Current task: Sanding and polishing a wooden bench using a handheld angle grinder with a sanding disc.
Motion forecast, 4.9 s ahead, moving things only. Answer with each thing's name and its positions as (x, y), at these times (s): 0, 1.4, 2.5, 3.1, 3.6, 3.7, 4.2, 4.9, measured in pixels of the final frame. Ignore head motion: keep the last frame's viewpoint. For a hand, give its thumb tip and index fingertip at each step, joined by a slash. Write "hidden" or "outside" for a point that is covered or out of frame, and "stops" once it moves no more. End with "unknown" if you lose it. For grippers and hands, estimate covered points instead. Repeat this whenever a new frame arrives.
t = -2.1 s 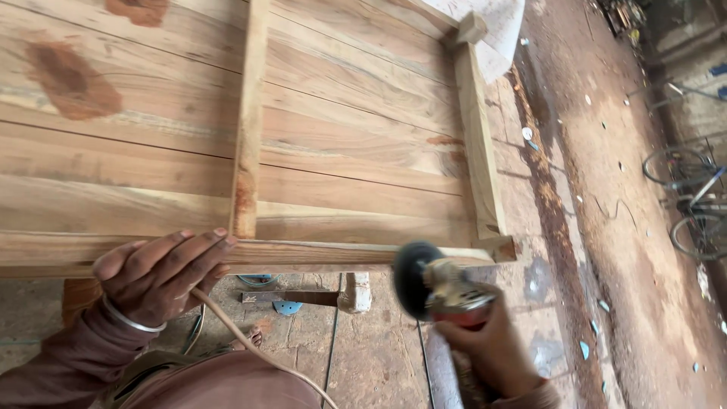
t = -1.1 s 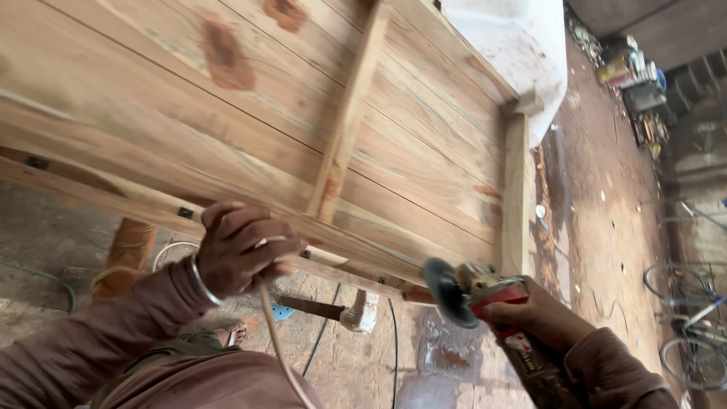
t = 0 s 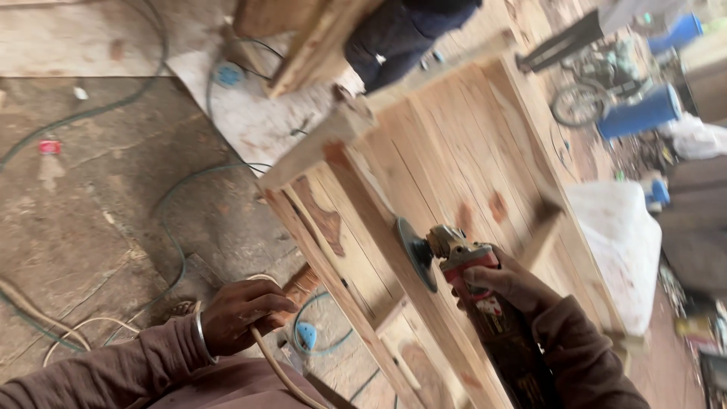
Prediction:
red and black angle grinder with sanding disc: (470, 270) outside (557, 305) (531, 352) (550, 302) (554, 287) (573, 239) (560, 266)
beige power cord: (276, 369) outside outside outside (470, 404) (472, 397) (466, 373) (467, 388)
left hand: (283, 322)/(291, 306) (466, 364)/(475, 335) (431, 390)/(422, 368) (474, 406)/(468, 374) (479, 350)/(470, 331) (484, 353)/(473, 333) (485, 362)/(474, 336) (476, 360)/(470, 336)
right hand: (469, 275)/(454, 267) outside (544, 312)/(540, 298) (520, 375)/(537, 332) (537, 315)/(554, 292) (543, 297)/(561, 279) (565, 243)/(566, 242) (548, 279)/(549, 268)

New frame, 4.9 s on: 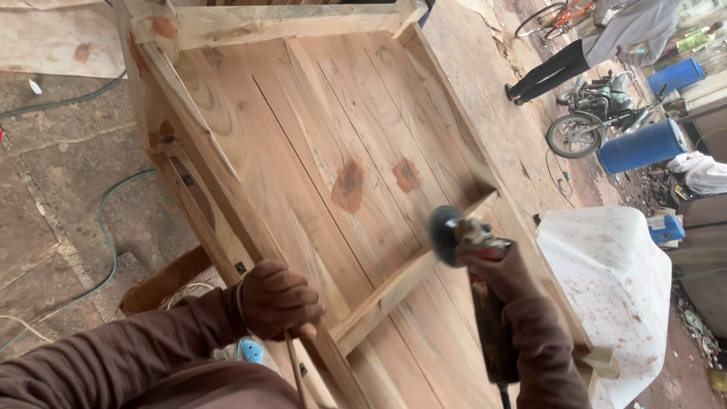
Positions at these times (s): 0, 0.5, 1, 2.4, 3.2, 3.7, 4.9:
red and black angle grinder with sanding disc: (479, 248) (431, 331) (414, 342) (509, 207) (413, 316) (502, 370) outside
beige power cord: (295, 373) outside outside (213, 282) outside outside outside
left hand: (314, 335)/(319, 307) (326, 380)/(335, 343) (328, 405)/(347, 367) (374, 336)/(377, 333) outside/(354, 392) (362, 390)/(353, 365) outside
right hand: (464, 262)/(470, 252) (411, 357)/(442, 308) (394, 368)/(428, 315) (498, 219)/(527, 201) (394, 353)/(423, 294) (480, 395)/(517, 354) outside

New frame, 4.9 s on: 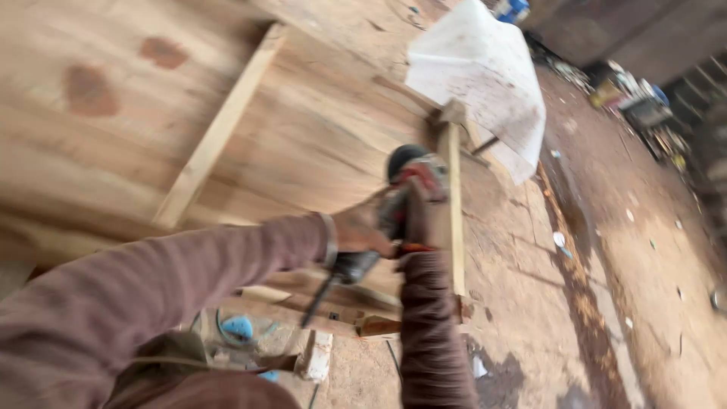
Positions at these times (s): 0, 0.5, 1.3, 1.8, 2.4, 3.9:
red and black angle grinder with sanding disc: (403, 195) (369, 207) (389, 229) (363, 185) (396, 214) hidden
beige power cord: (182, 362) (242, 320) (255, 328) (258, 303) (269, 320) hidden
left hand: (390, 257)/(403, 184) (357, 246)/(352, 249) (370, 262)/(367, 266) (356, 216)/(352, 221) (382, 242)/(379, 245) outside/(478, 403)
right hand: (414, 181)/(411, 175) (385, 191)/(403, 196) (405, 215)/(434, 233) (378, 171)/(399, 179) (411, 203)/(426, 219) unknown

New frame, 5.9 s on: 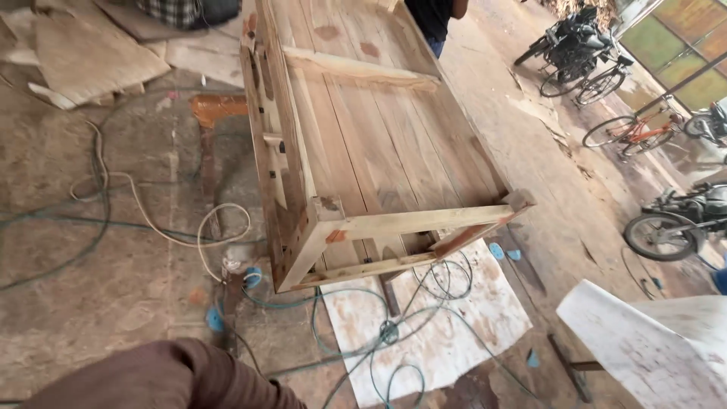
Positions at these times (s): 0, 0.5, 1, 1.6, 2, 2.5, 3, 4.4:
red and black angle grinder with sanding disc: hidden hidden (452, 310) (418, 308) (466, 336) (418, 255) (510, 246) (476, 247)
beige power cord: (142, 210) outside (251, 361) (232, 352) (247, 361) (301, 365) (288, 362) (327, 289)
left hand: (307, 402)/(313, 395) outside (226, 344)/(216, 351) (225, 336)/(213, 347) (240, 342)/(229, 352) (275, 347)/(263, 360) (283, 354)/(275, 363) (326, 267)/(317, 237)

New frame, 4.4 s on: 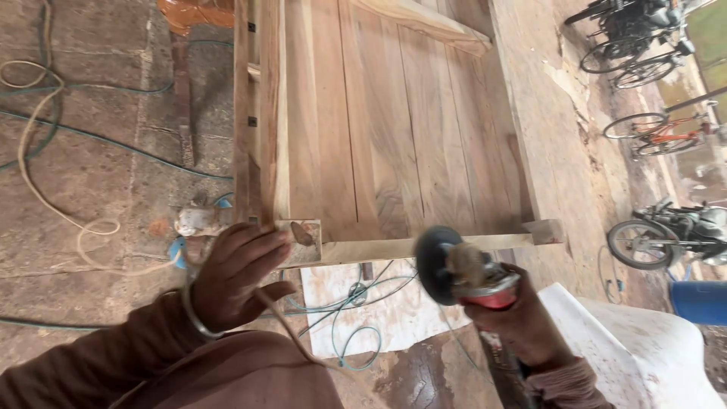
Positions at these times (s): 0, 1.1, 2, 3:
red and black angle grinder with sanding disc: (482, 284) (532, 275) (498, 287) (519, 246)
right hand: (468, 311)/(482, 271) (515, 285)/(519, 278) (477, 306)/(483, 287) (506, 259)/(528, 243)

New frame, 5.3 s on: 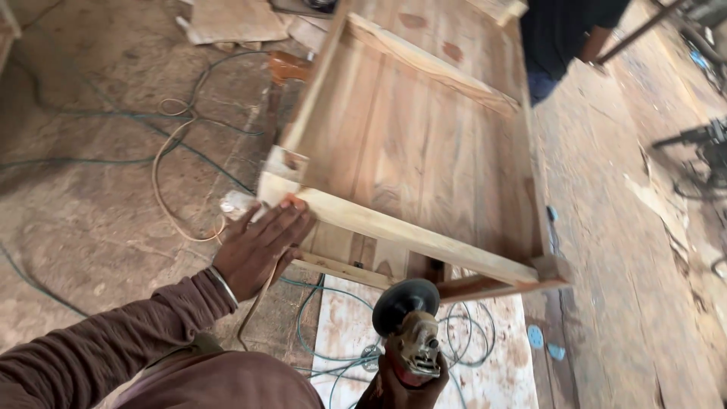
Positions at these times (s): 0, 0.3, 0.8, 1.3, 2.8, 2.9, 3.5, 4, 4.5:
red and black angle grinder with sanding disc: (416, 347) (364, 300) (328, 277) (452, 309) (393, 334) (378, 320) (311, 265) (308, 260) (322, 271)
beige power cord: (256, 301) (195, 310) (175, 289) (261, 299) (218, 324) (205, 332) (187, 347) (193, 342) (198, 339)
left hand: (292, 251)/(301, 216) (230, 266)/(235, 258) (219, 254)/(224, 245) (307, 265)/(320, 231) (229, 291)/(219, 291) (196, 304)/(182, 310) (150, 332)/(142, 345) (156, 323)/(145, 333) (165, 319)/(157, 326)
right hand: (379, 376)/(428, 363) (332, 317)/(393, 300) (293, 293)/(361, 277) (420, 316)/(470, 313) (375, 344)/(412, 339) (361, 329)/(396, 320) (301, 286)/(331, 262) (296, 279)/(327, 254) (311, 290)/(342, 266)

